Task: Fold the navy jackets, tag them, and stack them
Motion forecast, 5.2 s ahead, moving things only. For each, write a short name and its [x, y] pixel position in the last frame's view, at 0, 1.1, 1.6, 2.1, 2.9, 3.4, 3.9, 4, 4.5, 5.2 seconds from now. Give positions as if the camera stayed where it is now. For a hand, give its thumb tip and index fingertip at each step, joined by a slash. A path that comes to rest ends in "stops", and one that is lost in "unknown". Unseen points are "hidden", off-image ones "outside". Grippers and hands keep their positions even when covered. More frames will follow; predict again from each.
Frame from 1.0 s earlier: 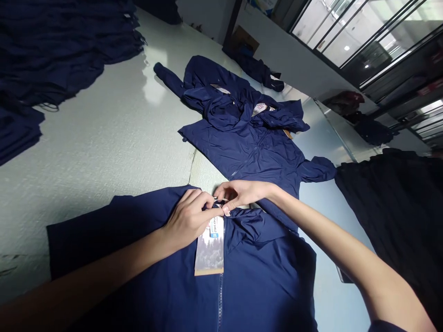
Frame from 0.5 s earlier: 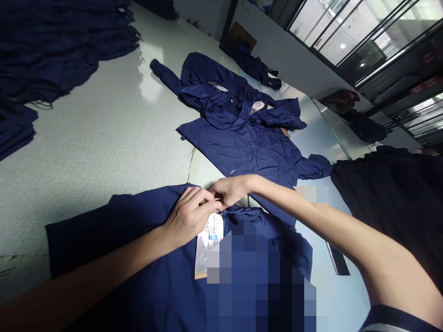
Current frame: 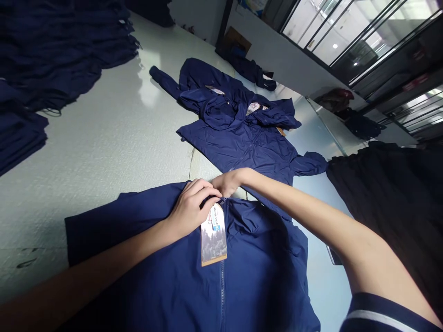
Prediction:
navy zip jacket with hang tag: [220, 267] [206, 248] [207, 232] [214, 254] hidden hidden outside outside hidden outside
navy jacket with hem drawcord: [249, 148] [249, 148] [249, 148] [249, 148] [249, 148] [249, 148] [249, 148] [249, 148] [249, 148] [264, 157]
left hand: [217, 195]/[221, 196] [128, 205]/[123, 197] unknown
right hand: [222, 203]/[218, 200] [305, 241]/[294, 233] [307, 249]/[295, 243] [315, 276]/[306, 280] unknown

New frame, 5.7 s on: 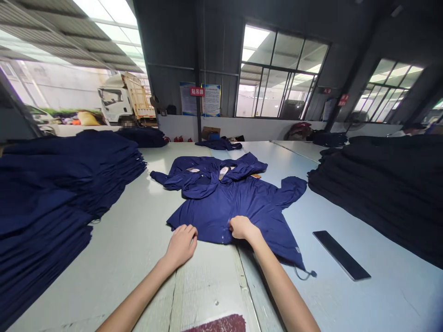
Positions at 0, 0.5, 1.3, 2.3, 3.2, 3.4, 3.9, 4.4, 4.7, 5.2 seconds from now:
navy hooded jacket with hang tag: [194, 172] [194, 172] [198, 238] [182, 253] [188, 268] [201, 256] [201, 224] [199, 241] [207, 244] [211, 248]
navy jacket with hem drawcord: [239, 210] [240, 230] [266, 225] [244, 190] stops
left hand: [195, 236]/[197, 238] [194, 216]/[196, 208] [191, 250]/[197, 235] [178, 316]/[185, 311] [129, 319]/[142, 313] [97, 286]/[115, 274] [161, 153]/[162, 153] [127, 254]/[130, 247] [109, 221]/[108, 217] [160, 320]/[177, 306]
right hand: [232, 231]/[231, 231] [223, 223]/[222, 217] [220, 240]/[218, 222] [218, 193]/[220, 188] [232, 262]/[224, 260] [270, 235]/[264, 236] [247, 150]/[250, 153] [261, 232]/[259, 231] [277, 193]/[280, 193] [297, 225]/[293, 224]

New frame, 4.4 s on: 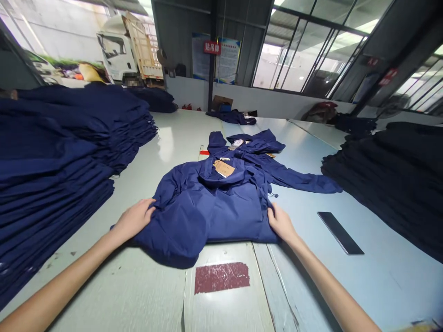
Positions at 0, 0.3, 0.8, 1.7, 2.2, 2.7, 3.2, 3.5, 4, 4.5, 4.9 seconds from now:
navy hooded jacket with hang tag: [211, 207] [220, 213] [226, 218] [223, 253] [231, 263] [232, 221] [221, 232] [220, 236] [223, 246] [219, 241] [230, 237]
left hand: [150, 209]/[152, 204] [134, 178]/[132, 175] [183, 261]/[196, 253] [120, 315]/[145, 289] [199, 220]/[204, 202] [232, 132]/[231, 122] [277, 278]/[290, 265] outside/[312, 323] [191, 178]/[201, 181] [187, 192]/[184, 181] [263, 186]/[271, 184]
right hand: [272, 208]/[269, 207] [296, 175]/[298, 175] [310, 207]/[305, 206] [332, 305]/[315, 297] [290, 230]/[284, 219] [264, 144]/[267, 140] [326, 249]/[324, 252] [384, 246]/[374, 249] [250, 207]/[247, 198] [278, 215]/[277, 206] [286, 236]/[283, 231]

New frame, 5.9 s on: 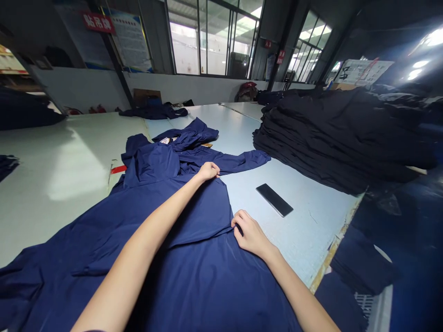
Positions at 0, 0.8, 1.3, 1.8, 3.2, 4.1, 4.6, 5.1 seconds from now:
navy hooded jacket with hang tag: [173, 258] [178, 250] [173, 244] [174, 244] [165, 262] [169, 252] [153, 254] [165, 246]
left hand: [221, 172]/[219, 174] [145, 200]/[148, 201] [111, 207]/[116, 205] [140, 214]/[144, 201] [143, 243]/[157, 223] [95, 224]/[105, 213] [65, 256]/[57, 246] [26, 306]/[38, 286]
right hand: [238, 227]/[233, 228] [234, 208]/[228, 200] [213, 178]/[208, 175] [199, 197]/[200, 186] [209, 183]/[208, 186] [214, 185]/[218, 180] [183, 186]/[180, 181] [39, 232]/[52, 224]

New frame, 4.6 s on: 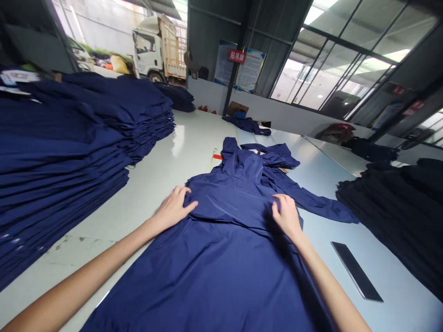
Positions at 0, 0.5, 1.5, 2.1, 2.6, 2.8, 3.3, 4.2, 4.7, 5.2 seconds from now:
navy hooded jacket with hang tag: [225, 235] [223, 233] [229, 240] [229, 232] [230, 227] [234, 230] [232, 241] [235, 237] [236, 242] [232, 241]
left hand: [195, 201]/[192, 192] [172, 214]/[176, 207] [205, 207]/[207, 195] [222, 169]/[223, 169] [232, 159]/[231, 159] [214, 184]/[220, 180] [224, 204]/[229, 204] [241, 166]/[239, 173] [243, 169]/[241, 176] [241, 176]/[229, 179]
right hand: [271, 202]/[268, 196] [185, 178]/[188, 177] [265, 220]/[267, 210] [269, 182]/[265, 182] [266, 166]/[263, 165] [274, 200]/[268, 191] [261, 210]/[253, 204] [267, 177]/[260, 183] [264, 187]/[260, 188] [252, 192]/[252, 202]

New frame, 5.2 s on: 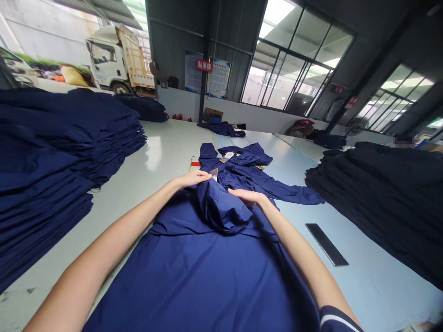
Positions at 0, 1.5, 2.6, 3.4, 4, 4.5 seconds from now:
navy hooded jacket with hang tag: [215, 244] [219, 243] [213, 270] [218, 272] [216, 238] [217, 233]
left hand: [215, 179]/[205, 184] [222, 213]/[221, 200] [146, 299]/[152, 267] unknown
right hand: [228, 192]/[230, 202] [232, 210]/[232, 197] [276, 293]/[272, 267] [362, 327]/[344, 299] [267, 214]/[266, 202] [259, 223]/[258, 214]

